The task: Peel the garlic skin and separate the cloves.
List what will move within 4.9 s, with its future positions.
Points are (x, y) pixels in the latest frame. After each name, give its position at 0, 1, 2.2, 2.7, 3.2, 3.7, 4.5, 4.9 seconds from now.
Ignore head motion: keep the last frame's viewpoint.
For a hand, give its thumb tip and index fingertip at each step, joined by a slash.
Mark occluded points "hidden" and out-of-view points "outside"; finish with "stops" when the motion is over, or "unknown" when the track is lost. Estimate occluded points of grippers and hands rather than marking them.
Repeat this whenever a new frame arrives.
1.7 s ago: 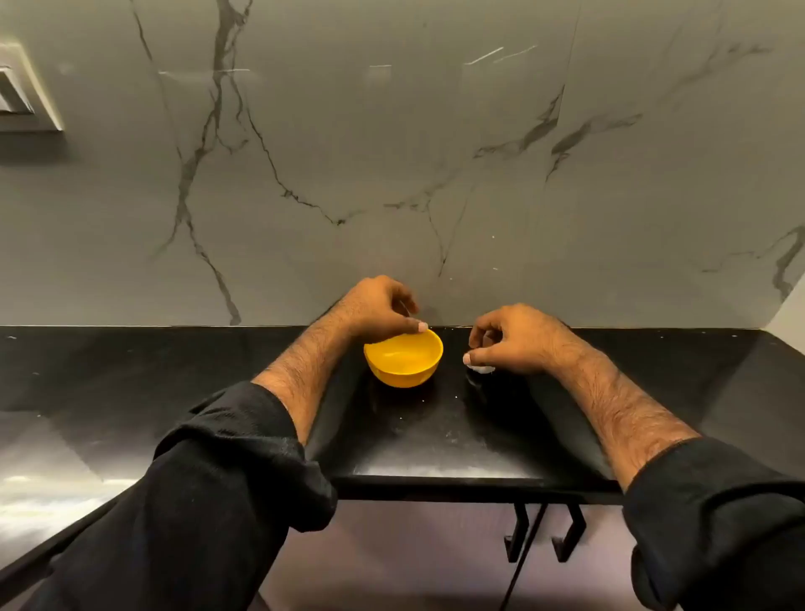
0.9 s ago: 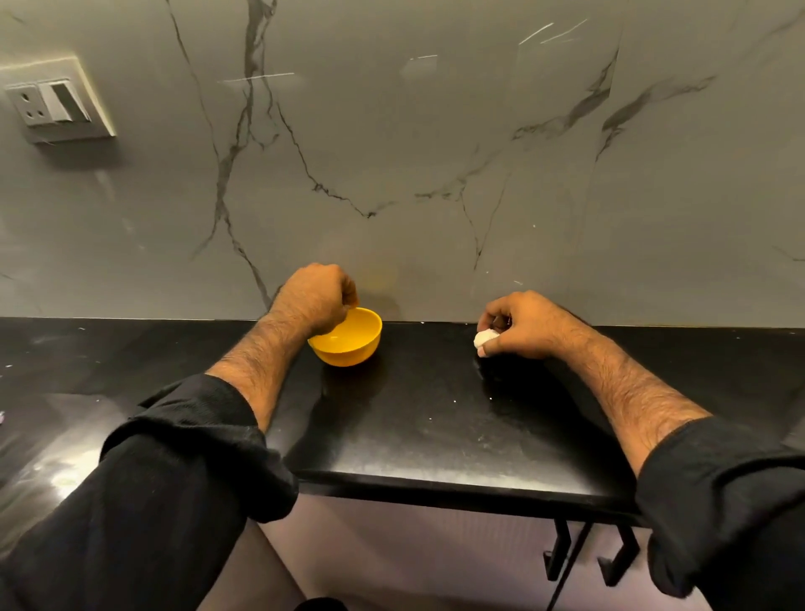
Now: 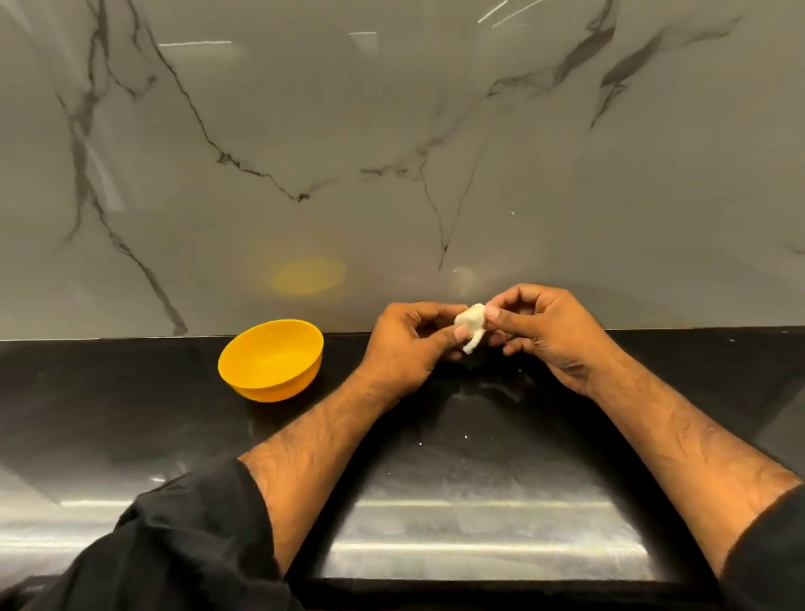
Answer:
white garlic bulb: (472, 322) (482, 330) (477, 331) (474, 328) (474, 331) (469, 335) stops
left hand: (463, 330)/(467, 311) (439, 315)/(441, 314) (436, 311)/(437, 316) (443, 317)/(443, 317) (441, 319)/(441, 321) (450, 323)/(450, 323) (452, 307)/(456, 331) (445, 325)/(446, 333)
right hand: (488, 315)/(485, 310) (474, 305)/(468, 335) (477, 322)/(459, 338) (479, 324)/(462, 333) (478, 341)/(458, 328) (477, 331)/(459, 337) (476, 333)/(458, 333) (481, 320)/(462, 323)

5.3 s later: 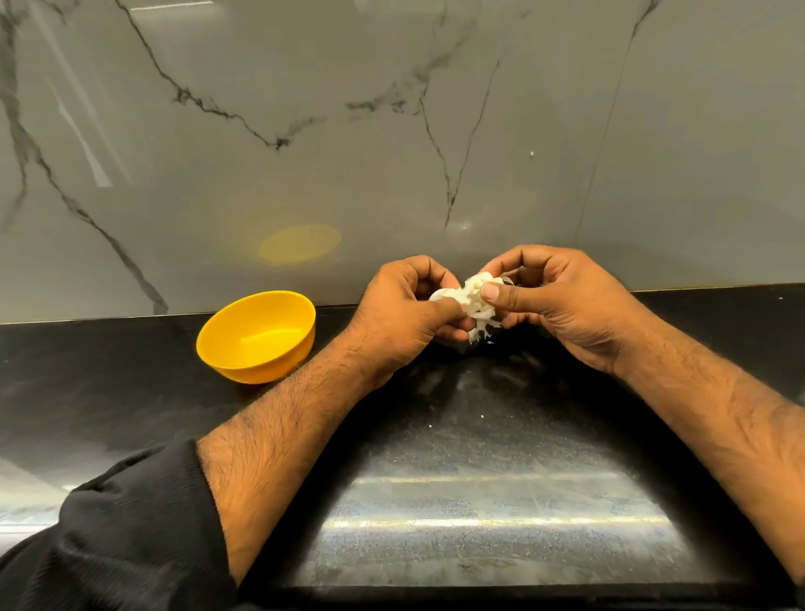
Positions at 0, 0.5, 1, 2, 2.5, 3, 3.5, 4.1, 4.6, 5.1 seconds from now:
white garlic bulb: (475, 299) (478, 291) (477, 299) (477, 297) (470, 297) (468, 293) (463, 271) (475, 269) (477, 288) (482, 284)
left hand: (462, 306)/(454, 299) (468, 299)/(465, 279) (476, 310)/(466, 295) (474, 310)/(472, 285) (482, 307)/(471, 287) (469, 305)/(456, 279) (458, 285)/(455, 262) (468, 278)/(455, 275) (447, 274)/(455, 277) (468, 286)/(466, 274)
right hand: (490, 295)/(483, 283) (505, 281)/(492, 266) (493, 280)/(489, 277) (496, 280)/(489, 277) (492, 282)/(489, 278) (485, 285)/(483, 278) (487, 282)/(484, 289) (492, 282)/(491, 260) (493, 288)/(476, 270) (498, 301)/(488, 265)

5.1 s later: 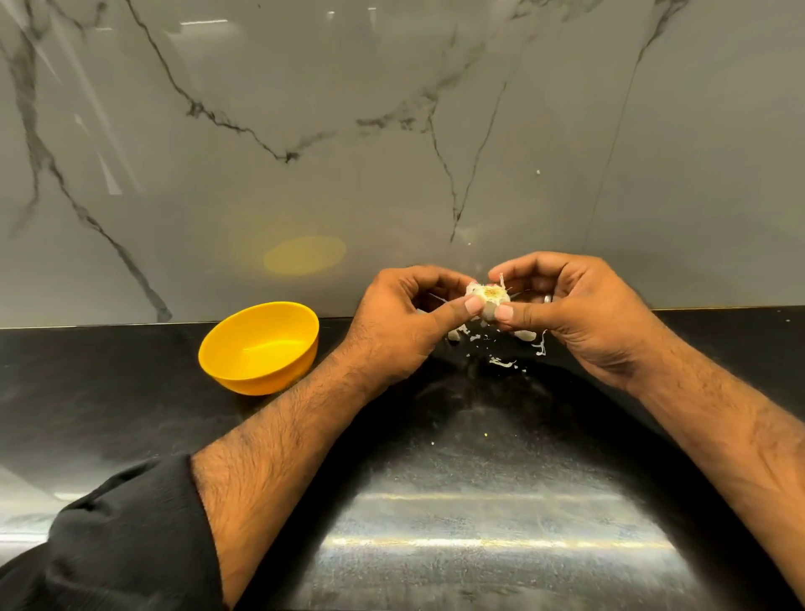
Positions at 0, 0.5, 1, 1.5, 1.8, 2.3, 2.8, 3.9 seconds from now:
white garlic bulb: (487, 300) (481, 299) (486, 291) (487, 301) (490, 301) (479, 308) (495, 278) (511, 268)
left hand: (472, 302)/(471, 290) (481, 305)/(463, 306) (462, 294)/(462, 278) (478, 309)/(471, 306) (467, 294)/(466, 304) (462, 292)/(456, 318) (457, 327)/(464, 294) (489, 336)/(467, 324)
right hand: (503, 318)/(493, 281) (505, 301)/(484, 285) (509, 307)/(493, 286) (501, 296)/(486, 300) (506, 291)/(478, 304) (494, 311)/(478, 302) (514, 275)/(497, 279) (532, 267)/(512, 255)

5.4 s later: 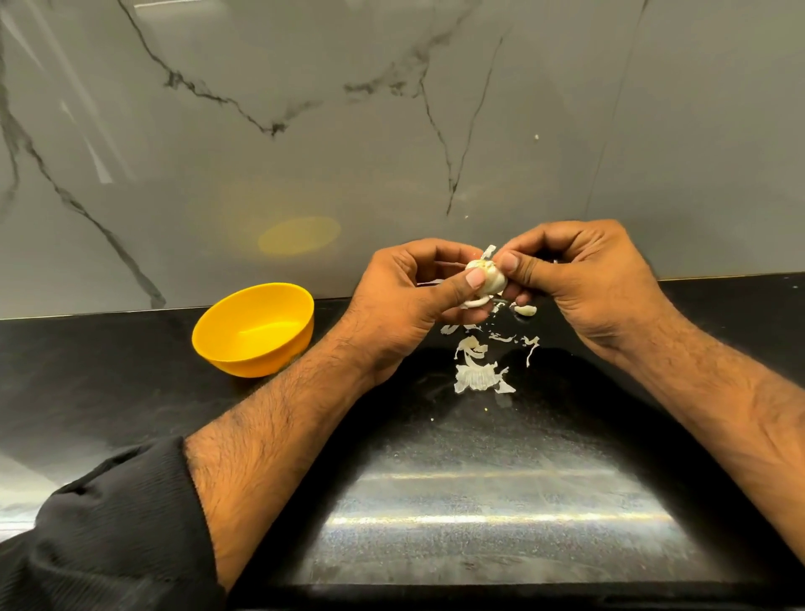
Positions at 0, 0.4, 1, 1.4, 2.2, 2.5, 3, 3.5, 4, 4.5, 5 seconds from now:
white garlic bulb: (485, 276) (493, 272) (470, 272) (474, 271) (479, 266) (474, 269) (480, 279) (475, 267) (482, 265) (479, 264) (492, 255)
left hand: (478, 279)/(480, 268) (478, 275)/(480, 266) (468, 280)/(450, 267) (474, 286)/(462, 270) (464, 271)/(461, 262) (460, 272)/(458, 264) (465, 284)/(467, 278) (459, 273)/(461, 269) (458, 264)/(471, 257) (460, 267)/(458, 265) (487, 281)/(469, 266)
right hand: (503, 260)/(499, 258) (501, 256)/(501, 264) (500, 270)/(490, 260) (488, 275)/(487, 270) (511, 257)/(492, 261) (489, 267)/(486, 269) (500, 268)/(492, 266) (496, 250)/(486, 261) (505, 250)/(489, 257) (496, 259)/(493, 255) (501, 267)/(496, 260)

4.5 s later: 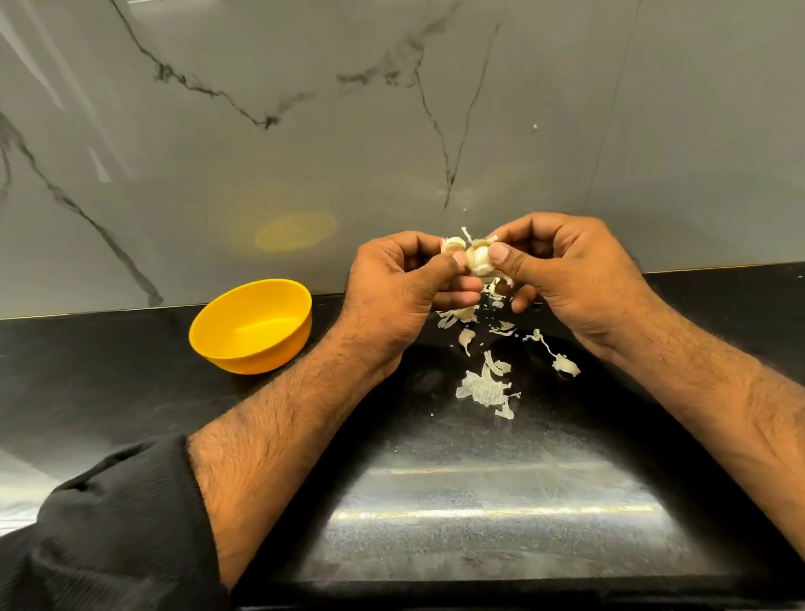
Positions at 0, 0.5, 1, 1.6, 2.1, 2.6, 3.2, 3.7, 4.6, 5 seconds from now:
left hand: (459, 261)/(457, 259) (487, 274)/(468, 260) (469, 269)/(471, 261) (472, 269)/(465, 261) (474, 279)/(461, 280) (479, 269)/(461, 247) (463, 267)/(469, 261) (478, 266)/(469, 259) (477, 278)/(466, 269) (470, 275)/(468, 262)
right hand: (495, 252)/(492, 248) (501, 259)/(495, 253) (497, 274)/(495, 268) (502, 252)/(477, 259) (494, 273)/(482, 265) (502, 264)/(488, 249) (488, 286)/(490, 273) (492, 275)/(483, 260) (493, 278)/(485, 270) (503, 268)/(490, 263)

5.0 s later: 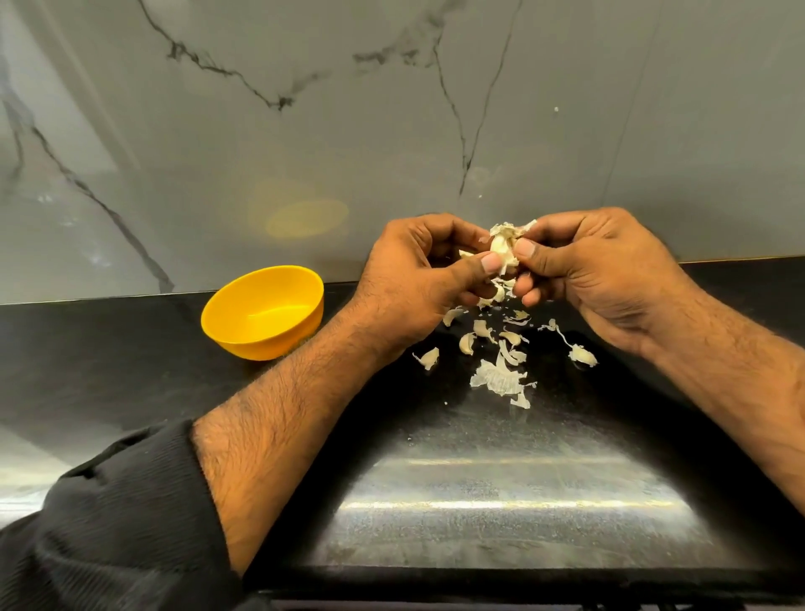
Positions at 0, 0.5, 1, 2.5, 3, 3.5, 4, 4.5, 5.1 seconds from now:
white garlic bulb: (503, 246) (498, 249) (499, 253) (488, 252) (488, 243) (484, 240) (490, 244) (492, 244) (486, 238)
left hand: (485, 263)/(483, 249) (489, 266)/(479, 254) (486, 266)/(479, 266) (482, 269)/(473, 267) (484, 258)/(473, 255) (482, 258)/(475, 245) (484, 263)/(477, 253) (477, 248)/(478, 267) (473, 248)/(480, 246)
right hand: (519, 256)/(506, 251) (511, 254)/(505, 249) (511, 260)/(509, 258) (502, 258)/(495, 252) (498, 244)/(499, 241) (497, 263)/(491, 244) (501, 262)/(500, 257) (516, 251)/(503, 263) (513, 238)/(498, 254)

